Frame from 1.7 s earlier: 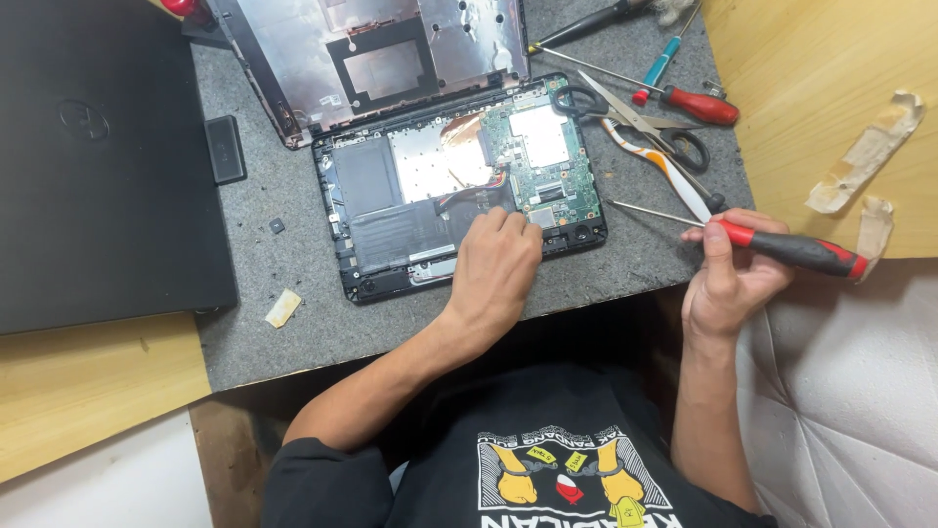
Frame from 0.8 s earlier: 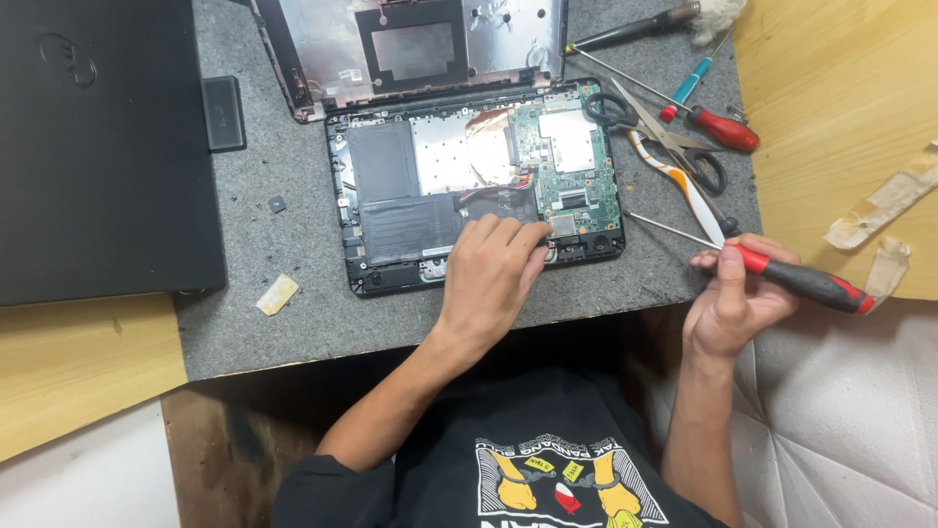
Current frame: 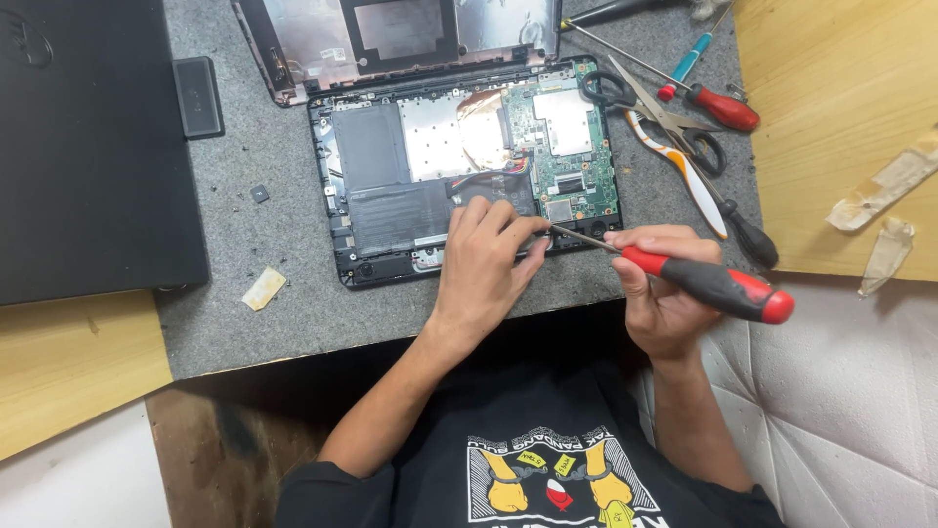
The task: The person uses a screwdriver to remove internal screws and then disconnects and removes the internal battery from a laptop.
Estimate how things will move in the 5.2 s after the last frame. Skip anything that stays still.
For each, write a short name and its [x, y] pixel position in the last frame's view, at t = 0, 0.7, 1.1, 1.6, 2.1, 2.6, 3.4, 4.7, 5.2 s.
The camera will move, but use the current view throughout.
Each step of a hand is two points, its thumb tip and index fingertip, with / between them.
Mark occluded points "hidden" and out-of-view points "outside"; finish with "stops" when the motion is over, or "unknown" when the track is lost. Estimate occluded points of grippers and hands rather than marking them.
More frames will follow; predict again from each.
large red and black screwdriver: [664, 267] [632, 244] [638, 218] [608, 220] [619, 218] [716, 239] [765, 250] [768, 249] [650, 179]
left hand: [544, 241]/[542, 228] [547, 244]/[530, 243] [548, 246]/[529, 247] [548, 245]/[531, 242] [547, 241]/[536, 235] [550, 235]/[540, 235] [545, 234]/[536, 230] [542, 238]/[532, 245] [274, 256]/[268, 266]
right hand: [616, 251]/[643, 247] [584, 237]/[610, 232] [591, 214]/[614, 213] [572, 221]/[595, 217] [580, 219]/[604, 216] [664, 227]/[689, 229] [728, 234]/[734, 238] [733, 230]/[744, 236] [651, 161]/[671, 148]

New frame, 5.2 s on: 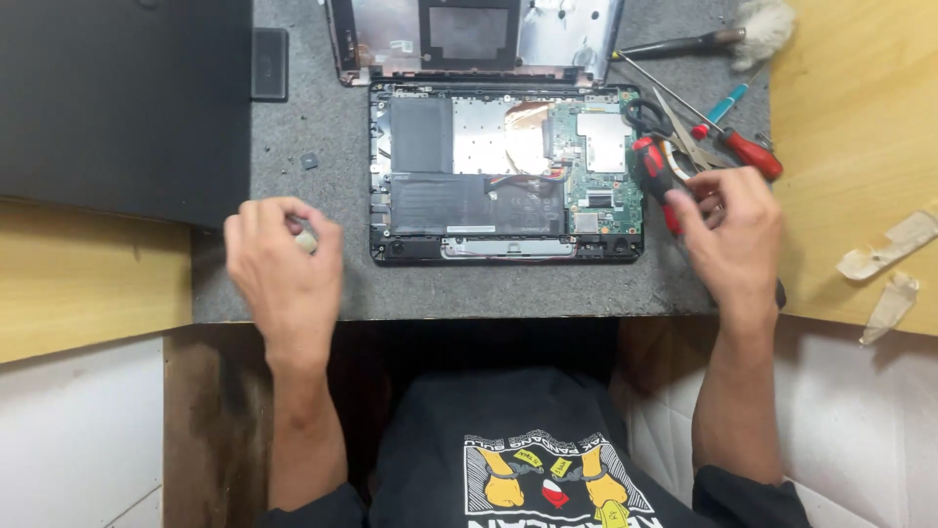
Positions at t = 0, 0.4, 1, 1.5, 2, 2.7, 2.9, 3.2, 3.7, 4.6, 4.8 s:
small teal screwdriver with red cap: [724, 106] [708, 120] [708, 120] [704, 117] [747, 32] [585, 122] [581, 122] [579, 121] [560, 128] stops
small piece of beige tape: [305, 239] [283, 246] stops
left hand: [316, 218]/[309, 226] [281, 224]/[275, 231] [478, 206]/[459, 158] [510, 218]/[530, 215] [532, 199]/[537, 168] [529, 177]/[543, 159] [529, 178]/[542, 166] [529, 177]/[540, 168] [536, 159]/[543, 167] [559, 165]/[522, 144] [553, 169]/[540, 130]
right hand: [676, 190]/[696, 181] [712, 128]/[689, 106] [743, 129]/[705, 113] [715, 121]/[691, 109] [748, 39]/[739, 21] [571, 127]/[570, 122] [567, 126]/[566, 121] [563, 128]/[564, 122] [534, 144]/[542, 130] [532, 153]/[545, 110] [544, 136]/[552, 103]

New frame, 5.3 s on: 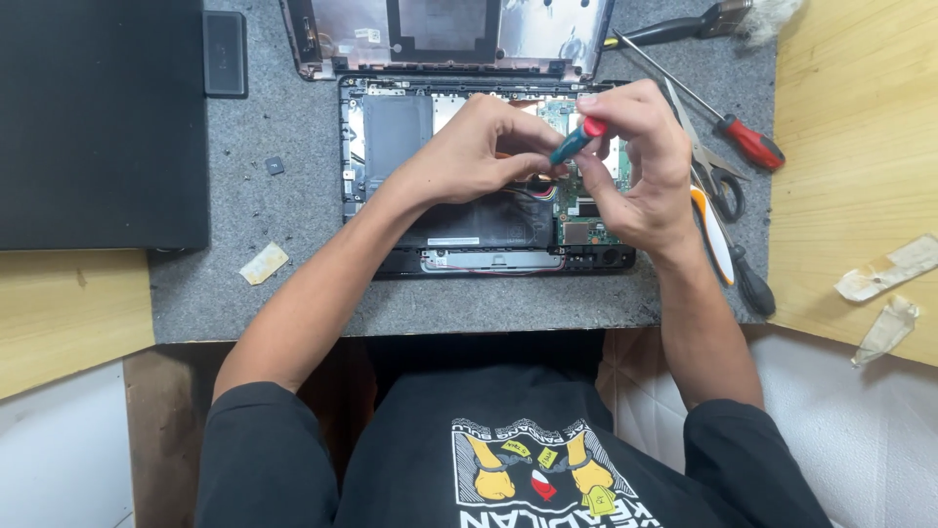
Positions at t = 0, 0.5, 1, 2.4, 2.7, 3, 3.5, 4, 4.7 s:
small teal screwdriver with red cap: [570, 147] [596, 147] [597, 140] [676, 114] [669, 118] [664, 118] [614, 144] [601, 143] [590, 154]
left hand: [559, 168]/[574, 169] [558, 158]/[563, 151] [541, 186]/[530, 179] [512, 176]/[530, 195] [549, 182]/[530, 191] [545, 172]/[534, 185] [530, 162]/[538, 160] [536, 173]/[539, 174] [536, 171]/[535, 177]
right hand: [577, 148]/[587, 104] [582, 133]/[601, 100] [582, 124]/[597, 96] [700, 83]/[710, 86] [694, 84]/[706, 82] [683, 83]/[693, 81] [626, 115]/[628, 111] [594, 122]/[609, 115] [581, 140]/[585, 111]

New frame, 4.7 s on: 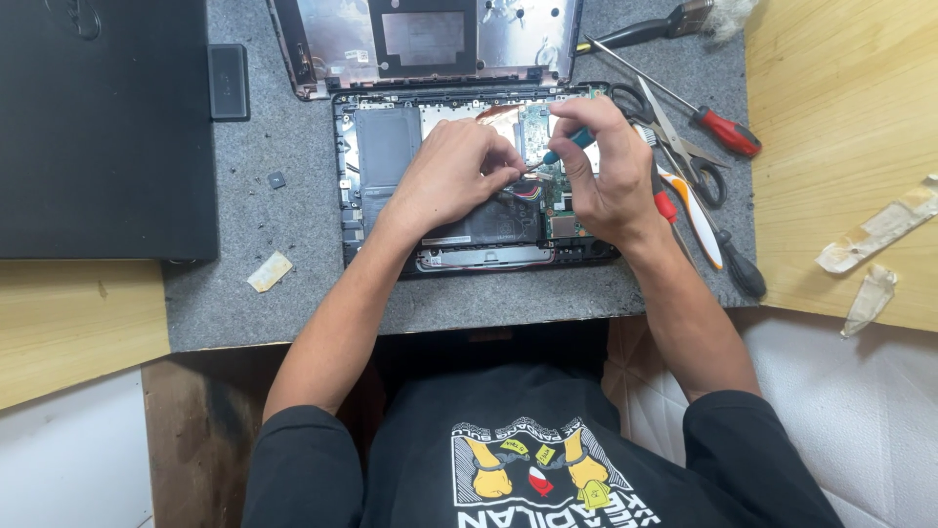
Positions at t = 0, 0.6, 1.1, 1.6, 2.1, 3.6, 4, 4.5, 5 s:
small teal screwdriver with red cap: [566, 148] [566, 149] [577, 137] [567, 143] [571, 141] [549, 136] [543, 136] [529, 143] [569, 122]
left hand: [521, 171]/[522, 177] [514, 178]/[520, 176] [513, 178]/[519, 175] [514, 178]/[522, 173] [513, 177]/[522, 171] [541, 174]/[537, 154] [543, 167]/[546, 144] [545, 167]/[522, 153] [523, 181]/[537, 148]
right hand: [557, 136]/[557, 109] [562, 131]/[560, 106] [566, 120]/[566, 101] [554, 127]/[559, 109] [552, 132]/[561, 106] [547, 144]/[580, 65] [549, 141]/[549, 83] [533, 150]/[533, 124] [567, 128]/[578, 112]

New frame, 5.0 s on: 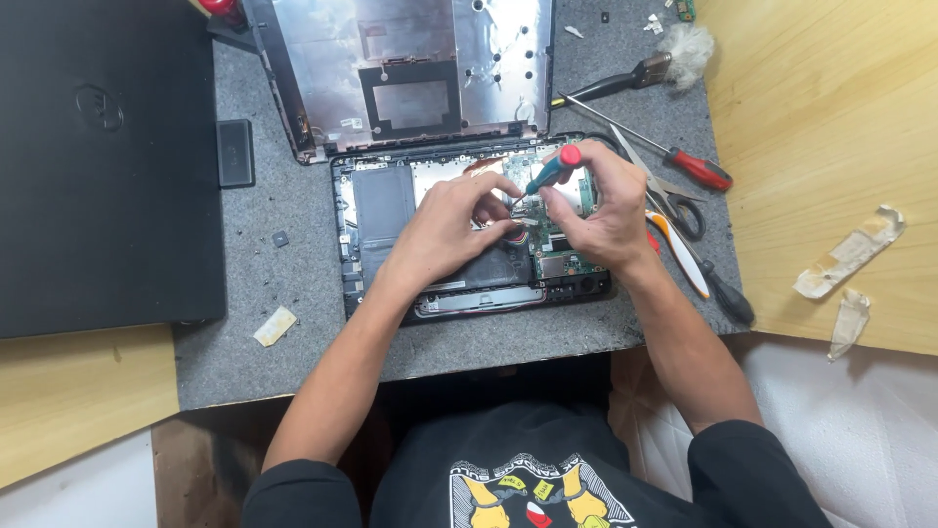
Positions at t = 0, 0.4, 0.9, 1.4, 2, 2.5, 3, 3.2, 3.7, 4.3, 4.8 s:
small teal screwdriver with red cap: [545, 176] [572, 163] [585, 160] [577, 158] [574, 166] [575, 165] [573, 174] [576, 180] [583, 176] [607, 149] [536, 196]
left hand: [509, 228]/[519, 199] [513, 221]/[524, 189] [514, 224]/[519, 206] [503, 214]/[524, 205] [503, 214]/[513, 205] [501, 215]/[519, 203] [504, 209]/[521, 191] [500, 214]/[516, 191] [257, 348]/[240, 341] [390, 308]/[354, 272] [425, 292]/[378, 249]
right hand: [544, 181]/[552, 167] [572, 169]/[586, 150] [582, 163]/[596, 146] [574, 168]/[588, 153] [574, 172]/[587, 160] [571, 172]/[591, 158] [563, 178]/[587, 168] [568, 183]/[589, 171] [573, 184]/[591, 167] [605, 163]/[606, 147] [527, 201]/[535, 187]

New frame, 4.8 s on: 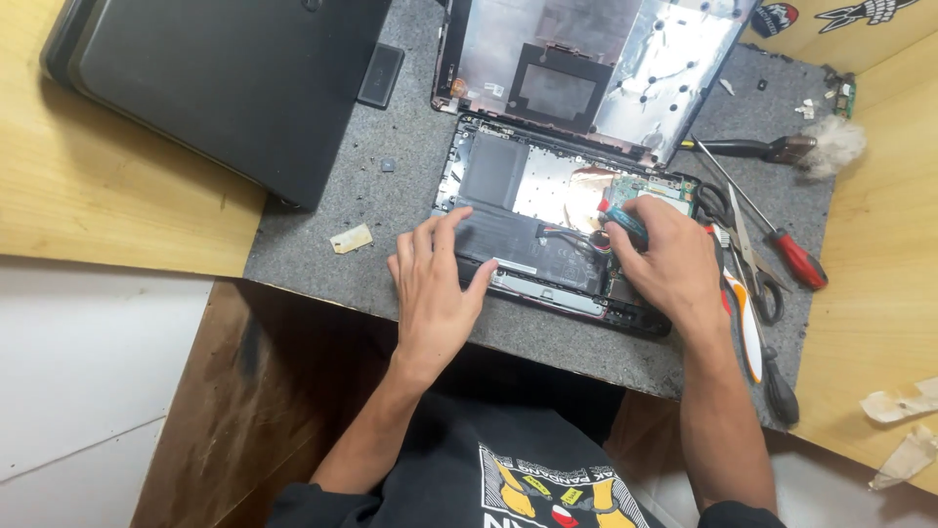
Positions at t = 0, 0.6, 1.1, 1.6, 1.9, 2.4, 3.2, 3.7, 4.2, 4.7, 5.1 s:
small teal screwdriver with red cap: [626, 221] [609, 234] [598, 234] [615, 222] [644, 226] [634, 240] [622, 231] [621, 233] [679, 213] [692, 207] [720, 206]
black L-shaped laptop battery: [507, 235] [508, 231] [502, 229] [498, 224] [504, 214] [414, 246] [358, 215] [353, 213] [338, 193] [337, 213] [339, 216]
left hand: [491, 265]/[467, 209] [468, 262]/[463, 216] [423, 246]/[417, 206] [446, 250]/[428, 208] [427, 233]/[398, 193] [385, 224]/[387, 222] [356, 241]/[338, 233] [345, 238]/[334, 240] [332, 225]/[289, 214] [308, 236]/[241, 226] [298, 258]/[209, 261]
right hand: [616, 222]/[628, 213] [582, 284]/[597, 229] [572, 296]/[589, 234] [579, 283]/[599, 216] [587, 279]/[614, 211] [573, 260]/[613, 189] [605, 226]/[605, 220] [605, 228]/[603, 223] [659, 201]/[659, 210] [680, 193]/[677, 212] [706, 190]/[689, 200]

